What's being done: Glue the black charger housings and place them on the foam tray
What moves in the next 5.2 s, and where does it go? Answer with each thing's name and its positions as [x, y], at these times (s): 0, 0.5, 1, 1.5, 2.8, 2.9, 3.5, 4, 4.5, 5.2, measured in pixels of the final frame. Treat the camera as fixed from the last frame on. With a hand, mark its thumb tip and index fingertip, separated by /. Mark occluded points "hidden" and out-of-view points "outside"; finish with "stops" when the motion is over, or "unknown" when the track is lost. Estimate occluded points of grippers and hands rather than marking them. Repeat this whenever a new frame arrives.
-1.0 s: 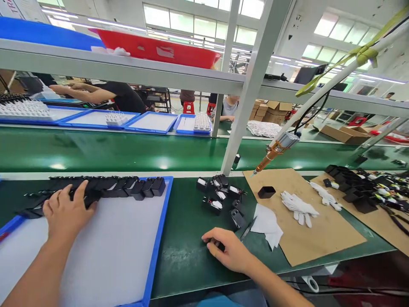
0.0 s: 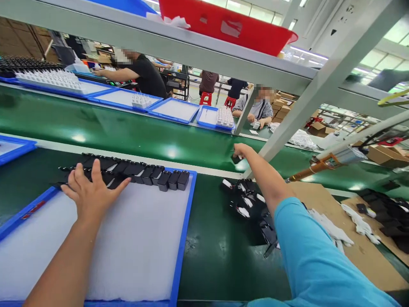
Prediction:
black charger housing: hidden hidden [227, 253] [224, 252] [244, 269] [246, 270] [247, 277] [245, 282] [245, 279] [248, 284]
black tweezers: [271, 248] [271, 248] [271, 248] hidden outside outside outside [308, 297] outside outside
left hand: [129, 176]/[97, 161] [160, 206]/[142, 175] [239, 266]/[213, 223] [232, 261]/[216, 230] [232, 272]/[246, 259] [232, 273]/[247, 260] [242, 279]/[251, 264] [254, 290]/[250, 265] [255, 290]/[246, 265] [258, 294]/[251, 267]

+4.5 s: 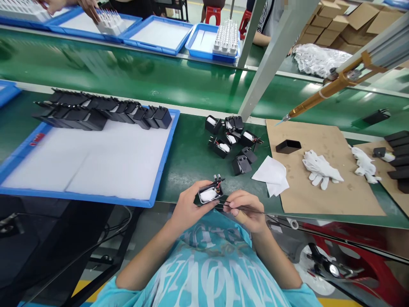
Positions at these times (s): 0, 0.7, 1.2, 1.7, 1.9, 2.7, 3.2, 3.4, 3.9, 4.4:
black charger housing: [209, 194] [211, 197] [203, 188] [206, 186] [206, 184] [201, 190] [210, 193] [210, 195] [212, 199] [212, 200]
black tweezers: [248, 210] [250, 209] [261, 201] [273, 187] [261, 179] [252, 180] stops
gold and silver glue dispenser: [332, 88] [332, 88] [332, 88] [332, 88] [332, 88] [336, 103] [357, 172] [355, 169] [359, 174] [358, 173]
left hand: [215, 200]/[212, 185] [218, 203]/[215, 187] [209, 195]/[208, 180] [213, 184]/[215, 178] [210, 184]/[212, 177] [206, 193]/[203, 180] [214, 197]/[213, 184] [216, 201]/[215, 187] [218, 205]/[217, 190] [219, 205]/[218, 190]
right hand: [231, 211]/[229, 207] [232, 209]/[229, 207] [253, 201]/[247, 197] [262, 183]/[262, 175] [255, 180]/[253, 170] [309, 117]/[310, 112] [326, 196]/[284, 164] [315, 194]/[271, 163] [317, 200]/[271, 169] [315, 196]/[272, 167]

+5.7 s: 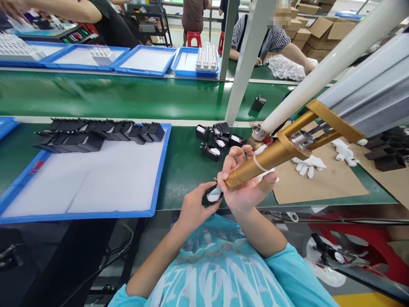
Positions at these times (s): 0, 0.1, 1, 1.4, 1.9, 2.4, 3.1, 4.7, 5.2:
black charger housing: [213, 194] [208, 192] [206, 187] [203, 191] [205, 188] [195, 194] [190, 191] [100, 143] [100, 143]
black charger housing: [258, 104] [258, 104] [258, 104] [258, 104] [258, 104] [258, 104] [258, 104] [190, 100] [189, 111]
black charger housing: hidden hidden hidden hidden [297, 103] [297, 103] [297, 103] hidden [219, 108]
gold and silver glue dispenser: [283, 148] [285, 148] [295, 147] [299, 146] [298, 151] [300, 153] [301, 150] hidden hidden
left hand: [217, 198]/[214, 186] [211, 197]/[210, 187] [206, 188]/[214, 174] [210, 188]/[213, 183] [210, 188]/[208, 183] [192, 179]/[202, 178] [186, 177]/[195, 175] [195, 106]/[189, 94] [222, 109]/[220, 105]
right hand: [279, 172]/[245, 153] [284, 169]/[247, 153] [294, 163]/[266, 151] [298, 165]/[268, 152] [301, 169]/[270, 156] [304, 172]/[275, 155] [298, 171]/[274, 157] unknown

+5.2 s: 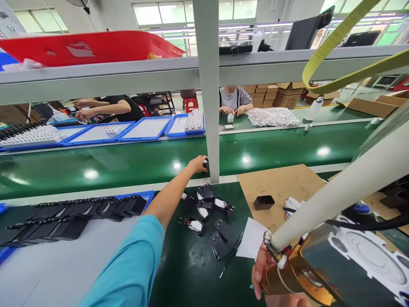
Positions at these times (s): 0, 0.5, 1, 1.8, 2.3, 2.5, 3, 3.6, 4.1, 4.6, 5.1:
black charger housing: [173, 176] [165, 200] [151, 247] outside outside outside outside outside outside outside [174, 304]
black charger housing: [206, 165] [166, 190] [172, 220] stops
gold and silver glue dispenser: hidden [296, 273] [298, 278] [255, 270] [217, 259] [218, 260] [217, 268] [211, 284] [229, 275] [244, 266] [248, 262]
left hand: [208, 164]/[207, 160] [166, 192]/[170, 177] [164, 249]/[169, 213] [161, 285]/[167, 269] [176, 301]/[174, 278] outside/[174, 282] [178, 304]/[173, 278] [188, 306]/[182, 282] [178, 304]/[175, 272] [178, 298]/[183, 280] [187, 289]/[189, 275]

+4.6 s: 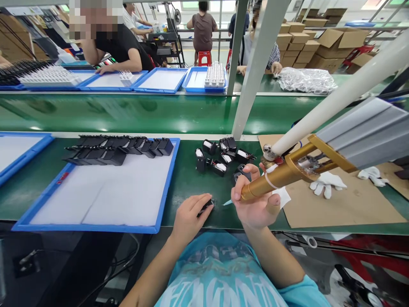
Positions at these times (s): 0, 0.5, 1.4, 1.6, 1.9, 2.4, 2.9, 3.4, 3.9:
black charger housing: [206, 206] [212, 203] [193, 206] [191, 206] [144, 168] [133, 163] [122, 158] stops
black charger housing: [200, 160] [200, 160] [200, 160] [200, 160] [200, 160] [200, 160] [200, 162] [209, 214] [214, 209]
gold and silver glue dispenser: [292, 170] [299, 164] [314, 173] [308, 171] [308, 170] [314, 169] [325, 171] [308, 176] [310, 184]
left hand: [209, 206]/[212, 197] [213, 204]/[214, 196] [187, 192]/[198, 181] [183, 195]/[193, 183] [149, 168]/[142, 156] [147, 150]/[144, 139] [196, 165]/[199, 158] [212, 221]/[209, 206] [223, 218]/[223, 206]
right hand: [277, 194]/[258, 175] [283, 193]/[259, 176] [287, 194]/[273, 174] [287, 193]/[273, 172] [291, 190]/[276, 169] [289, 190]/[274, 173] [290, 194]/[275, 174] [293, 197]/[279, 174] [292, 201]/[278, 177]

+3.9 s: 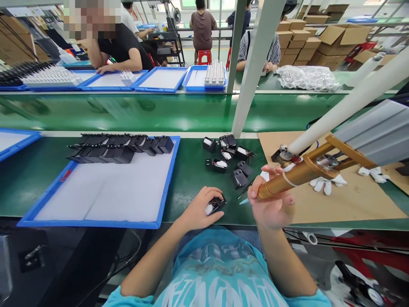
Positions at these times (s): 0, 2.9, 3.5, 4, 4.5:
black charger housing: [125, 155] [83, 159] hidden hidden hidden
black charger housing: [214, 206] [208, 212] stops
gold and silver glue dispenser: [304, 171] [275, 100] stops
blue foam-lined tray with chargers: [109, 180] [86, 194] [1, 198] outside outside
blue foam-lined tray: [11, 142] hidden hidden outside [85, 204]
right hand: [290, 194]/[277, 172] [145, 187]/[161, 168] unknown

